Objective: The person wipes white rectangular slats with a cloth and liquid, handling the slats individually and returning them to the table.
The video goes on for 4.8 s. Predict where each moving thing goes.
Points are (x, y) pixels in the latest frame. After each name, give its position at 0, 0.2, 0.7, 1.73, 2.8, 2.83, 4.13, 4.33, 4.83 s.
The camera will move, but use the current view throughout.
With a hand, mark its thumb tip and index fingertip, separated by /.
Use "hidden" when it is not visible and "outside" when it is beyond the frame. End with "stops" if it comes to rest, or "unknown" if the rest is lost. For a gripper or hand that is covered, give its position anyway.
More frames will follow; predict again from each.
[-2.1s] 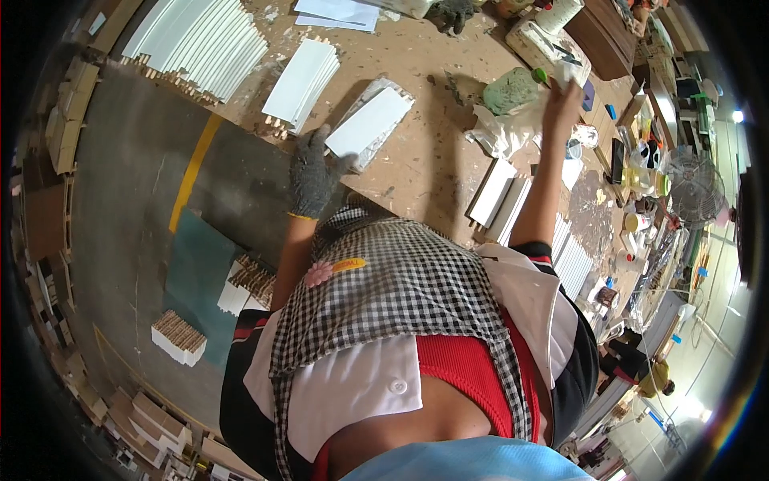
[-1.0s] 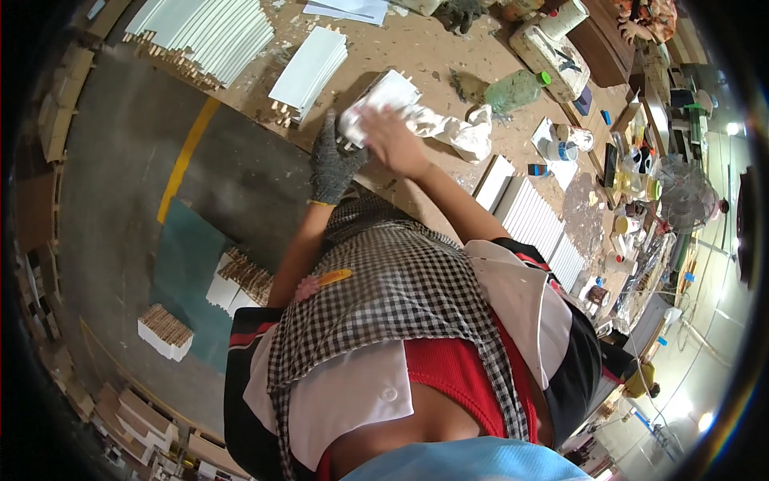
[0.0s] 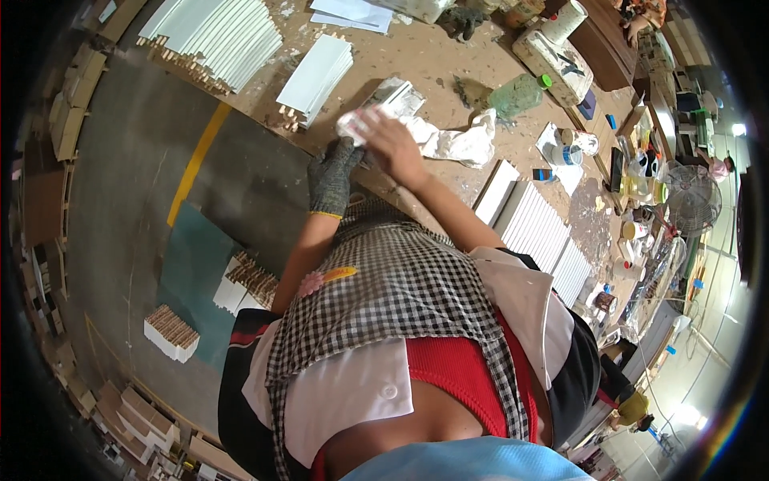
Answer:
white cloth: (435, 138) (437, 124) (450, 168) (450, 168) (442, 169) (449, 160) (495, 171) (496, 135) (447, 120)
white rectangular slat: (384, 107) (387, 112) (368, 119) (378, 122) (299, 72) (297, 70) (309, 66) stops
white rectangular slat: (496, 190) (496, 190) (496, 190) (496, 190) (496, 190) (496, 190) (430, 119) (391, 105) (392, 104)
small blue block: (543, 174) (543, 174) (517, 150) (423, 81) (555, 176) stops
left hand: (342, 138)/(349, 137) (349, 139)/(354, 135) (354, 150)/(347, 124) (363, 148)/(341, 119) (305, 102)/(262, 89) (301, 103)/(258, 93) (406, 153)/(406, 137) (380, 137)/(378, 116) (381, 141)/(350, 111)
right hand: (371, 135)/(358, 117) (434, 94)/(432, 83) (535, 159)/(548, 170) (427, 94)/(423, 77) (478, 158)/(483, 145) (457, 158)/(461, 143) (498, 151)/(500, 142) (458, 116)/(462, 114) (376, 135)/(371, 116)

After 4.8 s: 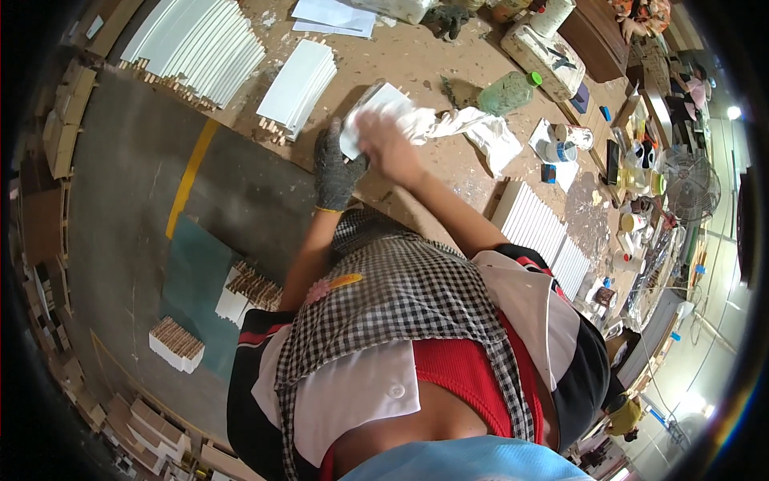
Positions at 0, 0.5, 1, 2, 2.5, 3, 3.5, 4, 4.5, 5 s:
white cloth: (435, 124) (470, 128) (502, 132) (507, 129) (453, 120) (434, 137) (419, 125) (433, 123) (433, 125) (407, 133)
green-capped plastic bottle: (508, 93) (508, 93) (509, 90) (509, 82) (488, 83) stops
white rectangular slat: (377, 113) (378, 118) (378, 119) (376, 121) (369, 120) (373, 117) (359, 122) (366, 120) (357, 120) (364, 125)
left hand: (370, 149)/(336, 121) (372, 149)/(341, 118) (367, 151)/(340, 123) (366, 153)/(337, 122) (361, 154)/(325, 129) (362, 154)/(328, 127) (357, 152)/(326, 127) (365, 154)/(329, 123) (346, 151)/(320, 124) (353, 155)/(327, 125)
right hand: (365, 144)/(358, 124) (419, 101)/(411, 89) (525, 81)/(534, 69) (541, 105)/(539, 103) (453, 88)/(450, 81) (377, 144)/(365, 125) (363, 140)/(353, 118) (396, 121)/(391, 104) (454, 100)/(441, 104) (357, 157)/(343, 141)

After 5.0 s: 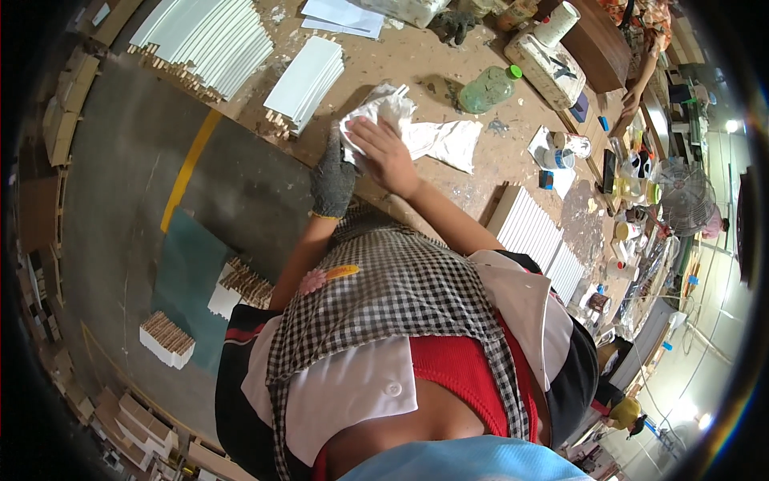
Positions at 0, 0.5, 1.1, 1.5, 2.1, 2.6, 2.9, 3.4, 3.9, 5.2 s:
white cloth: (411, 132) (467, 121) (409, 143) (411, 128) (429, 125) (439, 120) (423, 133) (458, 134) (464, 152) (469, 167)
white rectangular slat: (370, 121) (376, 127) (387, 114) (366, 141) (377, 128) (376, 125) (369, 133) (326, 65) (319, 62) hidden
white rectangular slat: hidden hidden hidden hidden hidden hidden hidden (508, 208) (508, 208) (493, 200)
left hand: (356, 151)/(332, 120) (363, 174)/(369, 152) (370, 170)/(337, 136) (371, 166)/(336, 133) (374, 163)/(335, 129) (358, 155)/(338, 132) (356, 159)/(353, 150) (311, 100)/(297, 84) (304, 95)/(291, 75) (493, 224)/(486, 199)
right hand: (360, 154)/(347, 136) (488, 82)/(488, 72) (366, 168)/(354, 145) (380, 144)/(382, 146) (431, 98)/(431, 112) (455, 81)/(447, 85) (378, 124)/(369, 116) (453, 123)/(453, 115) (482, 162)/(488, 154) (591, 286)/(608, 296)

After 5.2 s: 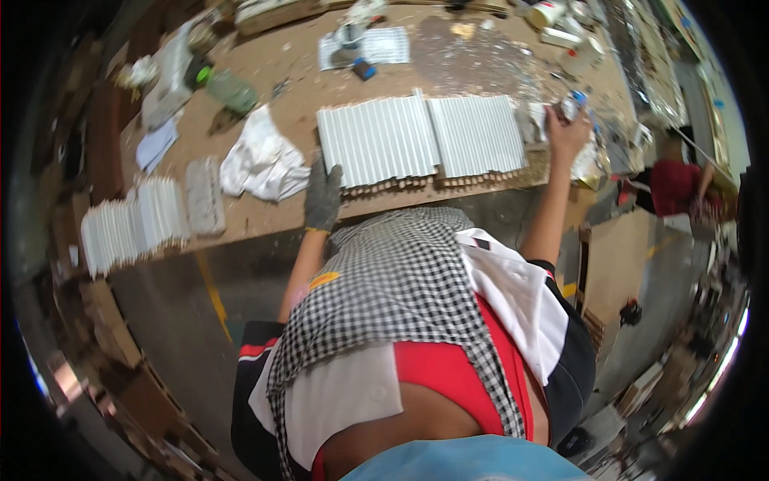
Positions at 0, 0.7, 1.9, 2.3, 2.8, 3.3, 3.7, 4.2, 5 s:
white cloth: (263, 160) (265, 157) (267, 176) (276, 175) (208, 212) (217, 179) (205, 173) (236, 133) (216, 194)
white rectangular slat: (327, 147) (334, 140) (190, 198) (202, 197) (202, 190) (202, 208) (204, 203) (201, 193) (207, 190)
left hand: (336, 168)/(320, 153) (359, 190)/(354, 163) (206, 201)/(204, 189) (201, 226)/(195, 224) (196, 226)/(198, 213) (217, 223)/(190, 223) (211, 224)/(196, 218) (215, 221)/(192, 218) (223, 229)/(202, 227)
right hand: (545, 107)/(581, 99) (263, 189)/(252, 166) (223, 136)/(217, 128) (276, 164)/(278, 162) (185, 201)/(181, 184) (214, 212)/(196, 208) (192, 183)/(185, 176) (210, 128)/(213, 122) (216, 245)/(196, 238)

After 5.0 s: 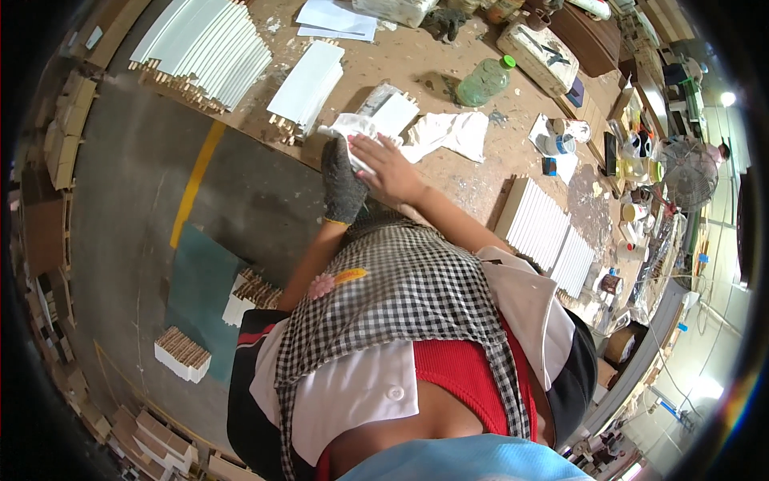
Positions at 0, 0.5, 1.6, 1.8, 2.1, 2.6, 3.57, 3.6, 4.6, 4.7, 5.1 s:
white cloth: (415, 138) (446, 116) (449, 128) (430, 132) (463, 136) (468, 143) stops
white rectangular slat: (390, 119) (391, 129) (383, 133) (382, 133) (389, 128) (374, 128) (369, 125) (366, 126) (382, 127) stops
small metal scraper blade: hidden hidden hidden hidden hidden hidden (618, 298) (612, 284) (411, 117) (419, 113) (420, 115)
left hand: (372, 167)/(349, 140) (383, 161)/(358, 130) (378, 162)/(348, 132) (379, 161)/(349, 132) (386, 163)/(357, 132) (367, 164)/(341, 133) (355, 165)/(334, 139) (356, 163)/(336, 137) (376, 161)/(345, 132) stops
right hand: (357, 174)/(349, 148) (423, 106)/(422, 95) (420, 118)/(420, 116) (380, 147)/(373, 134) (460, 124)/(461, 123) (570, 243)/(573, 240) (610, 294)/(609, 293) (611, 284)/(609, 280) (421, 131)/(414, 120) (426, 128)/(420, 116) (427, 128)/(421, 116)

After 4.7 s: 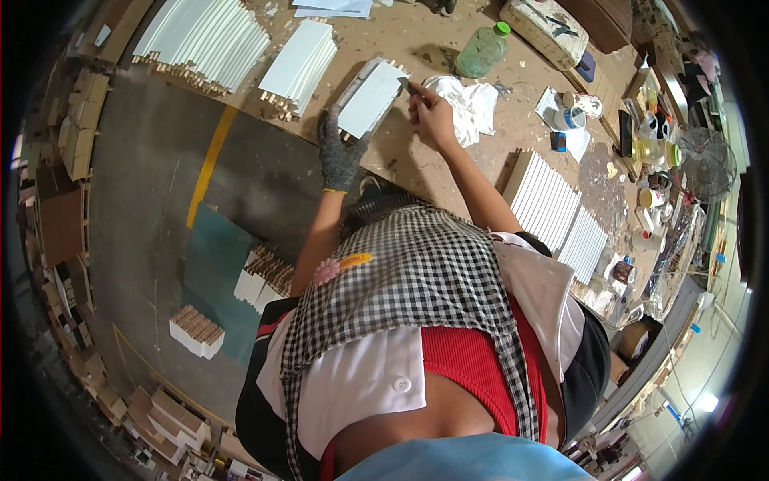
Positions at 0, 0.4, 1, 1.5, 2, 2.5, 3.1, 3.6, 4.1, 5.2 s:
white cloth: (464, 108) (464, 108) (464, 108) (464, 108) (464, 108) (466, 104) (415, 89) (358, 100) (481, 79) (568, 167)
white rectangular slat: (371, 100) (370, 101) (367, 100) (344, 96) (331, 93) (359, 101) (372, 100) (355, 125) (294, 56) (282, 57)
white rectangular slat: (519, 180) (519, 180) (519, 180) (519, 180) (519, 180) (519, 180) hidden hidden hidden (491, 170)
small metal scraper blade: (407, 83) (409, 85) (359, 129) (553, 188) (611, 283) hidden hidden hidden hidden hidden
left hand: (369, 135)/(336, 109) (368, 135)/(336, 109) (365, 134)/(327, 110) (361, 133)/(344, 109) (338, 132)/(316, 106) (364, 139)/(330, 109) (368, 136)/(331, 105) (346, 132)/(346, 130) (296, 85)/(279, 68) (472, 186)/(466, 184)
right hand: (415, 98)/(409, 86) (417, 98)/(411, 86) (381, 139)/(369, 124) (553, 197)/(550, 189) (610, 283)/(607, 290) (448, 134)/(448, 116) (417, 68)/(422, 67) (349, 101)/(339, 98) (501, 66)/(494, 60) (599, 178)/(592, 160)

